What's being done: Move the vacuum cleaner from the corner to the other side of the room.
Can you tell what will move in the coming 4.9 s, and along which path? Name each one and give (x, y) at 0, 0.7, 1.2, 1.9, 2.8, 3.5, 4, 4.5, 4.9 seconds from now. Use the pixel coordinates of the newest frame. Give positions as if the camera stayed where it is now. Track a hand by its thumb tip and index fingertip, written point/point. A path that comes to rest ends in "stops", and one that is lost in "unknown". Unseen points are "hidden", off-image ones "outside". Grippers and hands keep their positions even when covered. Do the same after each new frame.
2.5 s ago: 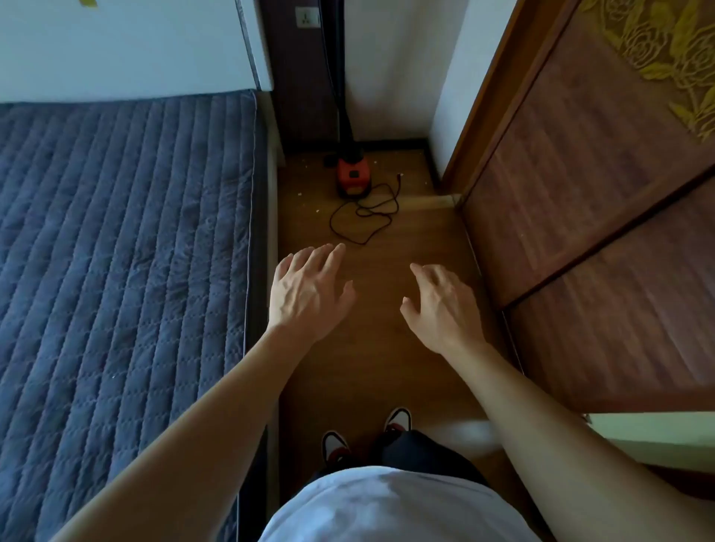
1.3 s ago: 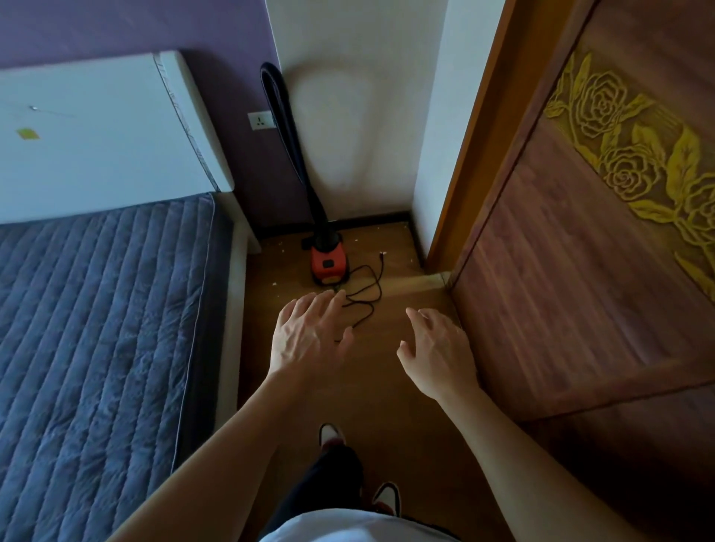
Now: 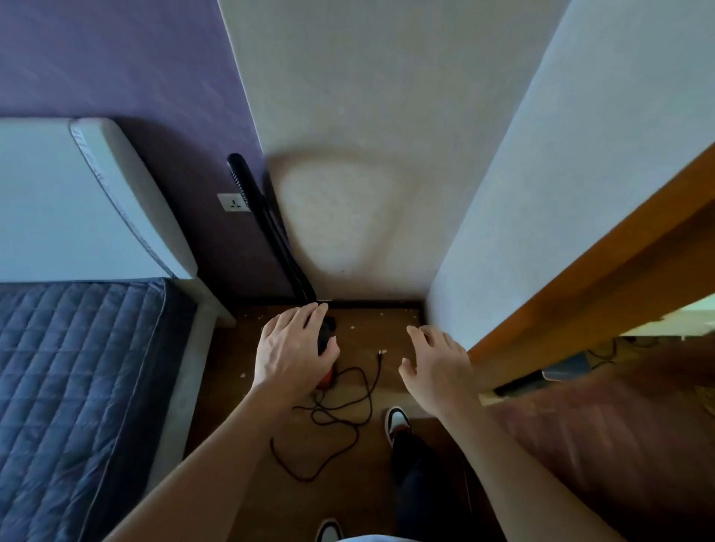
red and black vacuum cleaner: (328, 349) (328, 349) (328, 349) (328, 349) (316, 358) (310, 355) (290, 346) (247, 339) (214, 389)
black power cord: (333, 416) (333, 416) (333, 416) (333, 416) (333, 416) (333, 416) (340, 367) (328, 384) (317, 409)
left hand: (331, 337)/(321, 307) (292, 301)/(267, 289) (282, 329)/(260, 320) (308, 324)/(293, 320) (314, 328)/(308, 329) (308, 330)/(306, 335) (287, 311)/(281, 322) (218, 267)/(205, 285) (168, 329)/(147, 345)
right hand: (403, 367)/(412, 338) (348, 279)/(342, 258) (330, 288)/(326, 270) (306, 300)/(306, 286) (285, 298)/(293, 299) (283, 299)/(291, 301) (251, 264)/(260, 266) (135, 182)/(168, 186) (42, 236)/(93, 237)

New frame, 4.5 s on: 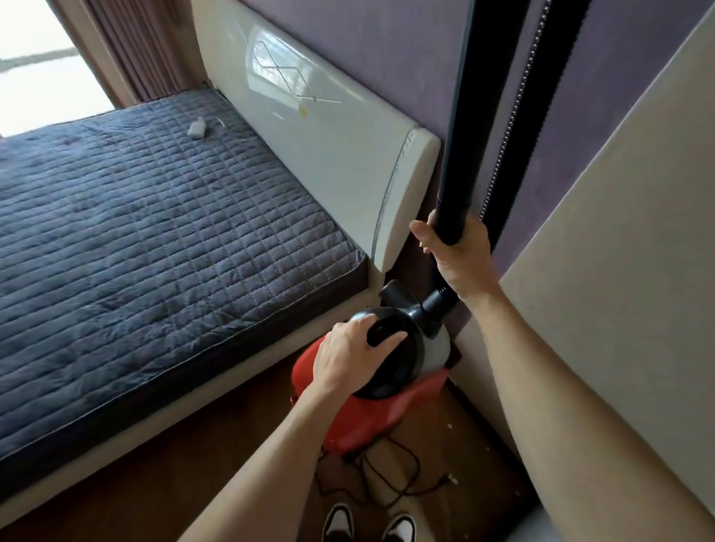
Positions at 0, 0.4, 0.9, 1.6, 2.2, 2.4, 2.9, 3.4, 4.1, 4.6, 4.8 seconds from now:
red and black vacuum cleaner: (369, 380) (265, 440) (226, 477) outside outside outside outside outside hidden hidden hidden
black power cord: (385, 475) (353, 492) (329, 490) outside hidden hidden hidden outside outside outside outside
left hand: (403, 330)/(382, 326) (329, 347)/(310, 336) (248, 388)/(229, 398) outside outside outside outside outside unknown
right hand: (412, 226)/(430, 243) (327, 231)/(351, 251) (204, 265)/(240, 274) outside unknown

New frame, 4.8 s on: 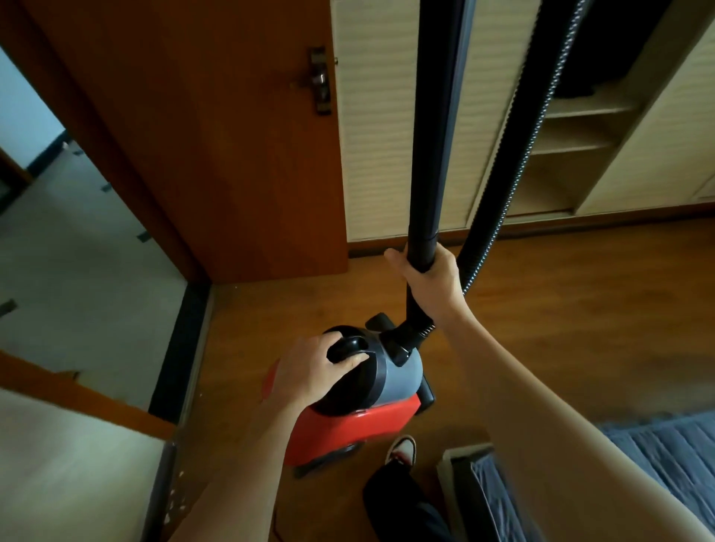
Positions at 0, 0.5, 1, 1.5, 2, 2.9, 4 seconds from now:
red and black vacuum cleaner: (349, 397) (396, 253) (442, 205) (491, 155) (561, 150) outside outside
black power cord: (275, 525) (354, 335) (396, 237) (436, 173) (507, 154) (696, 151) outside
left hand: (365, 353)/(340, 362) (413, 228)/(388, 236) (456, 186)/(443, 190) (512, 147)/(498, 152) (586, 144)/(569, 149) outside outside
right hand: (388, 253)/(407, 267) (438, 150)/(453, 171) (491, 126)/(502, 142) (566, 101)/(575, 106) (654, 106)/(662, 105) outside outside

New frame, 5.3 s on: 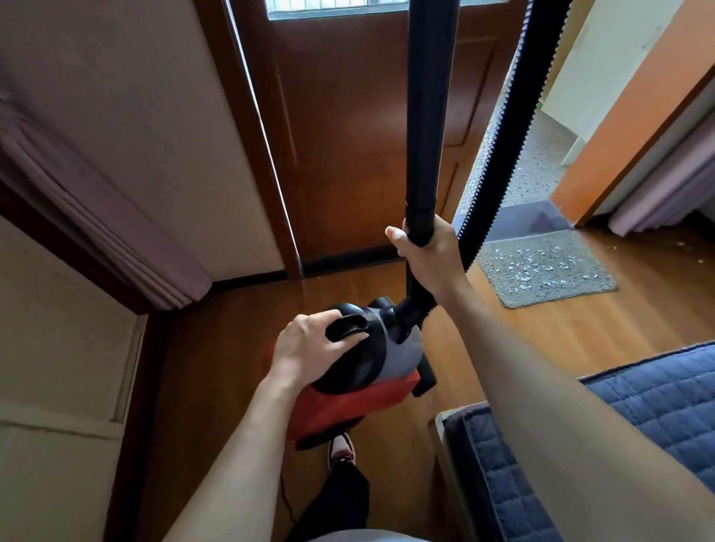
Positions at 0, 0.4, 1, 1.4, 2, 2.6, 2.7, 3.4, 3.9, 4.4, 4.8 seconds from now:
red and black vacuum cleaner: (350, 374) (341, 263) (450, 206) (546, 192) (652, 199) outside outside outside outside outside outside
black power cord: (286, 501) (287, 375) (377, 276) (456, 241) (553, 217) (637, 189) (650, 187) outside outside outside outside
left hand: (364, 333)/(341, 338) (360, 240)/(342, 241) (470, 189)/(451, 192) (572, 181)/(553, 179) (684, 185)/(656, 188) outside outside outside outside outside outside
right hand: (389, 230)/(406, 243) (394, 155)/(406, 163) (512, 126)/(528, 136) (646, 119)/(650, 141) outside outside outside outside outside outside outside

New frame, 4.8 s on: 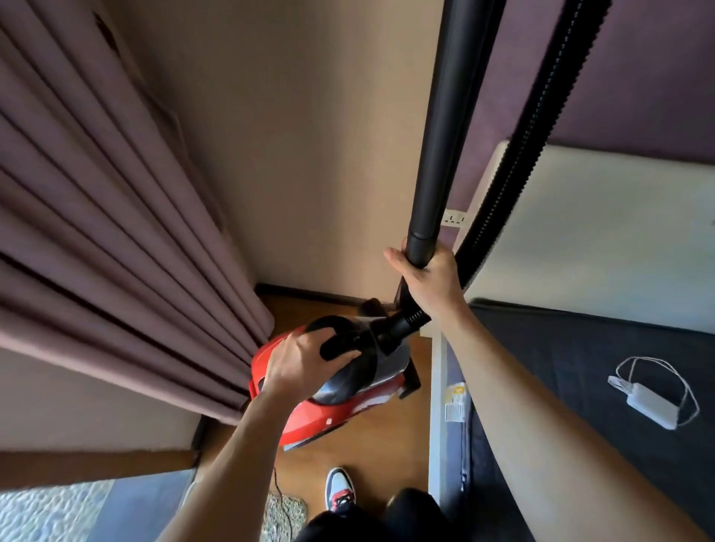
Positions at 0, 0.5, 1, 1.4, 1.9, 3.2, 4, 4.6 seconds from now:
red and black vacuum cleaner: (333, 380) (339, 349) (345, 341) (342, 356) (346, 364) (343, 374) (342, 368) (342, 367)
black power cord: (280, 501) (294, 480) (308, 456) (305, 452) (293, 397) (292, 407) stops
left hand: (354, 347)/(341, 337) (354, 307)/(342, 302) (355, 308)/(346, 307) (347, 332)/(342, 331) (350, 345)/(347, 344) (351, 349)/(348, 350) (349, 338)/(345, 341) (352, 337)/(346, 338)
right hand: (388, 252)/(404, 263) (370, 221)/(381, 222) (357, 236)/(367, 239) (344, 279)/(352, 282) (343, 300)/(348, 300) (328, 301)/(333, 299) (334, 295)/(337, 292) (334, 298)/(340, 294)

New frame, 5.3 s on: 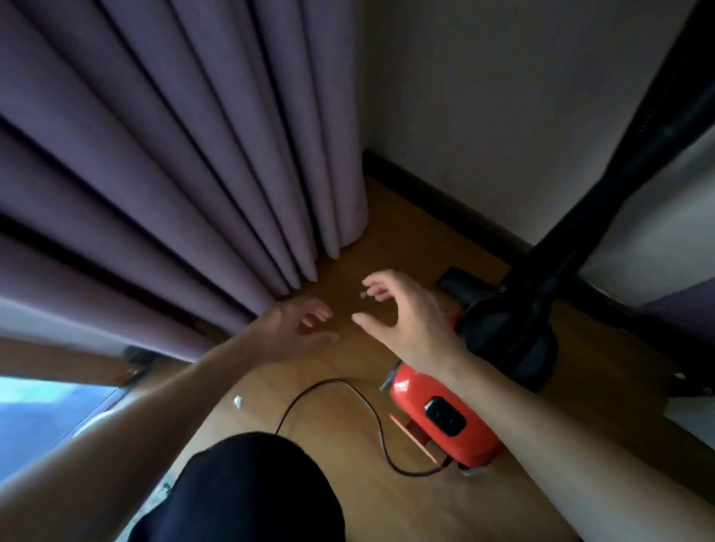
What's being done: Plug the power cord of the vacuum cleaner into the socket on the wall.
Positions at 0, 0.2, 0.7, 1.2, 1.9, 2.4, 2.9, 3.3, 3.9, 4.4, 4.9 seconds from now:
black power cord: (341, 382) (341, 382) (300, 392) (334, 314) (412, 264) (402, 256) (446, 259) (437, 250) (489, 236) (501, 220) (506, 242)
left hand: (337, 340)/(330, 322) (286, 389)/(275, 374) (280, 421)/(281, 425) (354, 283)/(360, 288) (421, 332)/(427, 330) (453, 179)/(464, 170) (492, 320)/(493, 316) (500, 175)/(524, 168) (522, 296)/(523, 300) (605, 130)/(579, 157) (610, 175)/(640, 162)
right hand: (356, 319)/(366, 287) (295, 375)/(302, 350) (289, 401)/(298, 380) (300, 372)/(301, 365) (453, 172)/(441, 176) (388, 357)/(372, 331) (516, 202)/(502, 194) (432, 323)/(424, 286) (580, 120)/(535, 143) (552, 249)/(518, 249) (578, 317)/(525, 291)

